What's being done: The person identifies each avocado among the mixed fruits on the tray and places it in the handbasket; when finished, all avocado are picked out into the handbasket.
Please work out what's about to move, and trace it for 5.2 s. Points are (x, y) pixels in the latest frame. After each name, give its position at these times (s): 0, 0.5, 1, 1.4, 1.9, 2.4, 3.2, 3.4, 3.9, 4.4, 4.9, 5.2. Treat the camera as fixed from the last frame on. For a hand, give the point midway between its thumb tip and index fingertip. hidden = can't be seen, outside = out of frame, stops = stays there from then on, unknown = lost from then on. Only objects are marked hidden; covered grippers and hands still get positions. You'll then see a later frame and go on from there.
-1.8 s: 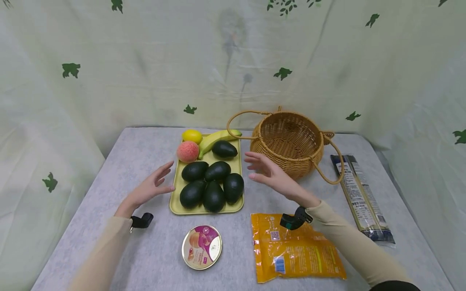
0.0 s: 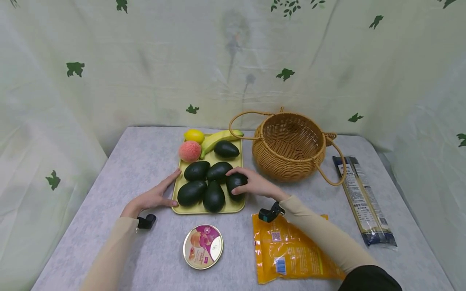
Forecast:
dark green avocado: (237, 186) (248, 172) (283, 140) (307, 132) (298, 134) (287, 139) (286, 154) stops
right hand: (223, 183) (238, 167) (275, 134) (298, 124) (287, 129) (273, 135) (275, 126) (268, 130) (237, 160) (216, 187) (203, 193) (202, 197)

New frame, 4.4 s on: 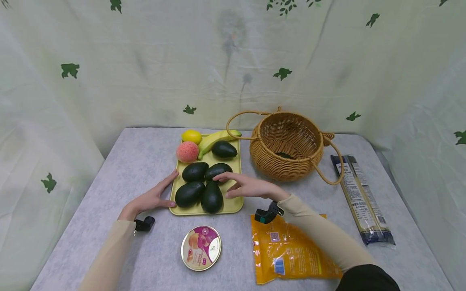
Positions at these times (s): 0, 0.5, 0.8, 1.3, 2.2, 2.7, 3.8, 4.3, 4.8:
dark green avocado: (212, 197) (212, 198) (212, 199) (226, 189) (269, 143) (294, 127) (298, 152) stops
right hand: (213, 188) (201, 194) (200, 198) (215, 185) (266, 136) (290, 121) (291, 133) (273, 134) (236, 148)

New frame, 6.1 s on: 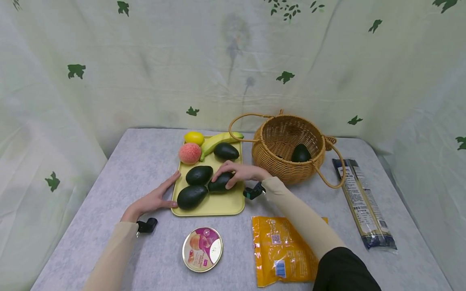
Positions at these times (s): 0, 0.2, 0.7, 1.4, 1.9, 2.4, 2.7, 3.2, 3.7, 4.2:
dark green avocado: (221, 182) (223, 185) (230, 170) (262, 144) (294, 131) (325, 130) (318, 132) (306, 134) (288, 146) (288, 146)
right hand: (213, 184) (212, 185) (220, 166) (257, 134) (293, 121) (321, 120) (314, 124) (299, 125) (291, 132) (276, 130)

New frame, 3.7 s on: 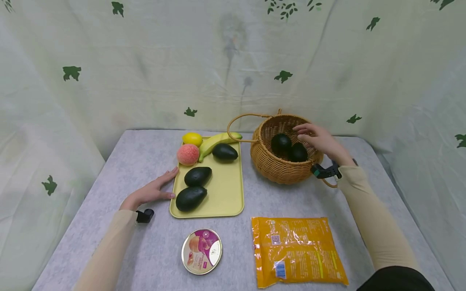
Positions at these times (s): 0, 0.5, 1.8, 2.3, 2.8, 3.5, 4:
dark green avocado: (191, 198) (191, 198) (191, 198) (191, 204) (206, 199) (249, 148) (283, 131)
right hand: (289, 132) (275, 130) (181, 192) (182, 209) (191, 201) (242, 138) (277, 119)

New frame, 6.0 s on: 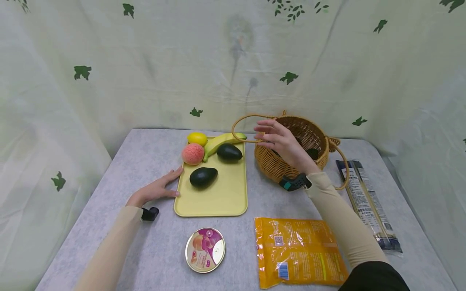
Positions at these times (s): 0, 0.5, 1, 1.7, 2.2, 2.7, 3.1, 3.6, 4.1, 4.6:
dark green avocado: (203, 177) (203, 177) (203, 177) (202, 178) (205, 174) (226, 148) (272, 134) (300, 133) (291, 141) (290, 154)
right hand: (253, 129) (222, 148) (202, 162) (192, 181) (190, 173) (218, 139) (267, 123) (295, 123) (283, 133) (274, 136)

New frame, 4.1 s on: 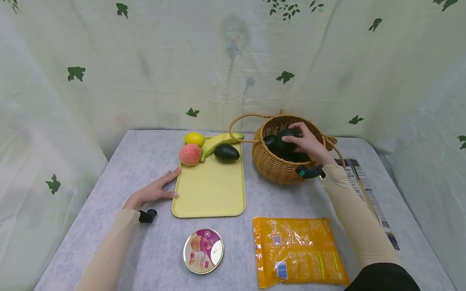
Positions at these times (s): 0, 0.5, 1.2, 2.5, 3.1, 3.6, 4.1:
dark green avocado: (288, 141) (287, 154) hidden hidden hidden hidden hidden
right hand: (280, 132) (271, 136) (256, 128) (210, 152) (211, 152) (210, 153) (212, 142)

